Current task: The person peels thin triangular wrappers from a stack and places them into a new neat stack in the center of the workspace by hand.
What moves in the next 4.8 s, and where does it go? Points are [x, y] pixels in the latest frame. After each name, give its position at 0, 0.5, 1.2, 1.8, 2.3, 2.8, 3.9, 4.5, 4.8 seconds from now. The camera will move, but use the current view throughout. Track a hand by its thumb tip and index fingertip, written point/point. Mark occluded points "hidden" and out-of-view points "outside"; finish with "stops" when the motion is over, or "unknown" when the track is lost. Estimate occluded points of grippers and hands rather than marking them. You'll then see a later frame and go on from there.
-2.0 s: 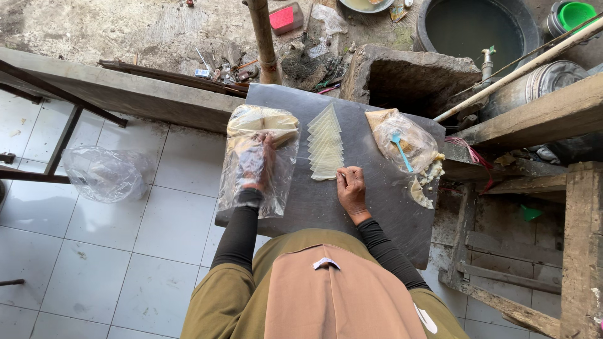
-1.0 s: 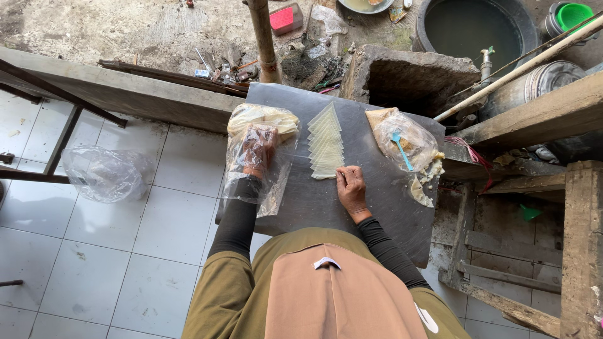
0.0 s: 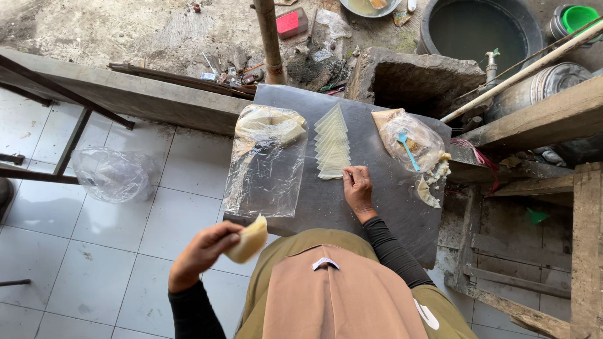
stack of triangular wrappers: [248, 240] [313, 184] [296, 177] [297, 182] stops
thin triangular wrapper: hidden hidden hidden hidden [302, 191] [354, 155] [336, 170] stops
left hand: [237, 235]/[245, 232] [299, 173]/[310, 170] [279, 175]/[294, 176] [281, 180]/[293, 180] [293, 190]/[295, 182] [287, 189]/[289, 181] stops
right hand: [344, 172]/[346, 169] [341, 169]/[313, 166] [296, 199]/[293, 183] [302, 193]/[304, 186] [305, 191]/[304, 190] [356, 161]/[358, 158] [336, 183]/[333, 178] stops

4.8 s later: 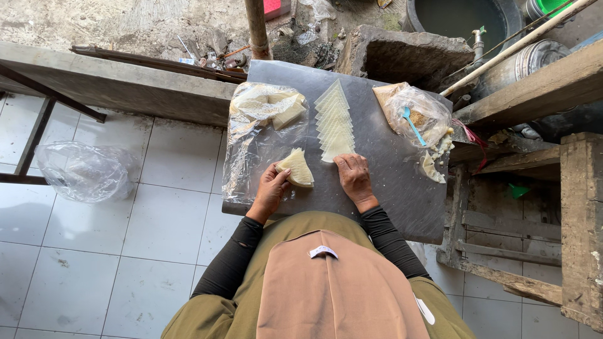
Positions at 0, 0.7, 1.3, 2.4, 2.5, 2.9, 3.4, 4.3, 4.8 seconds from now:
thin triangular wrapper: hidden hidden hidden hidden hidden hidden hidden [302, 172] [337, 155]
right hand: [339, 163]/[335, 158] [298, 182]/[300, 169] [297, 181]/[302, 171] [342, 164]/[339, 158] [342, 166]/[339, 160] [340, 170]/[336, 164] [318, 175]/[322, 163] [307, 168]/[305, 165] [345, 152]/[345, 147]

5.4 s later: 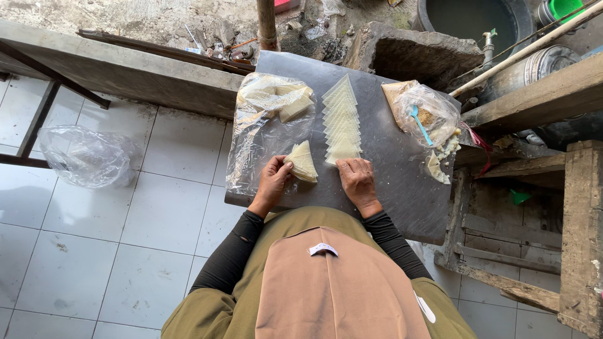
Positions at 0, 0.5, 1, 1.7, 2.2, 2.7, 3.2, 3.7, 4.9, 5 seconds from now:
thin triangular wrapper: hidden hidden [303, 165] [340, 156] [342, 156] [346, 159] [346, 159] hidden hidden hidden
thin triangular wrapper: hidden hidden hidden hidden hidden hidden [303, 165] [346, 150] [345, 165] [345, 165]
right hand: [338, 166]/[338, 161] [306, 169]/[308, 158] [307, 164]/[306, 159] [345, 163]/[343, 157] [341, 170]/[338, 164] [306, 170]/[307, 159] [309, 164]/[308, 158] [357, 144]/[358, 139] [313, 172]/[314, 161] [305, 172]/[306, 160]

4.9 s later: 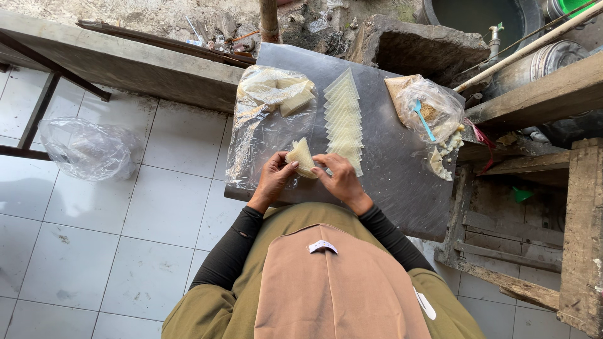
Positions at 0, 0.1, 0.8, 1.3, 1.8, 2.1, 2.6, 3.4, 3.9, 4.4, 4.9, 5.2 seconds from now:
thin triangular wrapper: hidden hidden hidden hidden [303, 165] [334, 141] [341, 163] [344, 162] [349, 161] hidden hidden hidden
thin triangular wrapper: hidden hidden hidden hidden hidden hidden hidden hidden hidden [315, 154] [342, 166] [342, 165]
right hand: [314, 169]/[315, 158] [306, 168]/[307, 157] [304, 167]/[303, 160] [304, 165]/[303, 159] [308, 161]/[307, 158] [343, 140]/[342, 136] [348, 173]/[343, 166] [343, 179]/[337, 171] [313, 175]/[314, 163] [319, 154]/[316, 151] [352, 171]/[348, 164] [348, 179]/[343, 171]

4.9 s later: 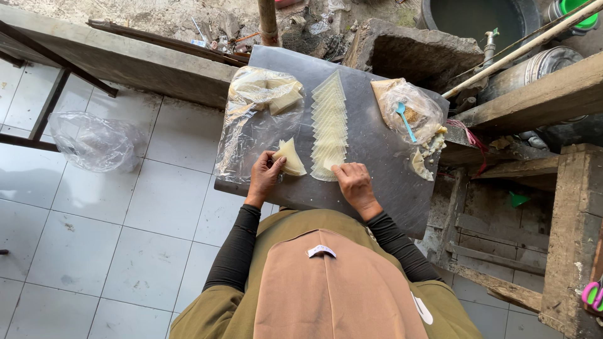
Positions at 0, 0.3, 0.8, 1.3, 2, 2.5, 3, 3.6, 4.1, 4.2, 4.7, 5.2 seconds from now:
thin triangular wrapper: hidden hidden hidden hidden [308, 151] [331, 171] [331, 171] [331, 170] [337, 168] [337, 168] hidden hidden
thin triangular wrapper: hidden hidden hidden hidden hidden hidden hidden hidden hidden hidden [299, 160] [332, 174]
right hand: [338, 172]/[334, 165] [334, 179]/[329, 171] [329, 180]/[328, 174] [295, 172]/[296, 159] [318, 153]/[317, 151] [343, 178]/[337, 171] [337, 187]/[332, 182] [327, 187]/[327, 178] [293, 170]/[293, 159] [294, 171]/[294, 160] [305, 158]/[302, 155] [349, 174]/[343, 167]

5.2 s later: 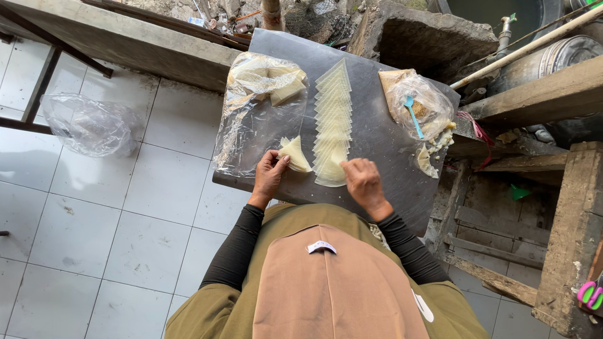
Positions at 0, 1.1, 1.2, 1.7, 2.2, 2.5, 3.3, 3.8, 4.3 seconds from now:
thin triangular wrapper: hidden hidden hidden hidden hidden [295, 161] [295, 161] [333, 149] [328, 175]
right hand: [348, 170]/[343, 163] [316, 172]/[316, 163] [304, 167]/[303, 157] [295, 161]/[294, 152] [297, 160]/[295, 155] [297, 158]/[295, 154] [295, 157]/[294, 152] [333, 149]/[334, 144] [336, 189]/[330, 183]

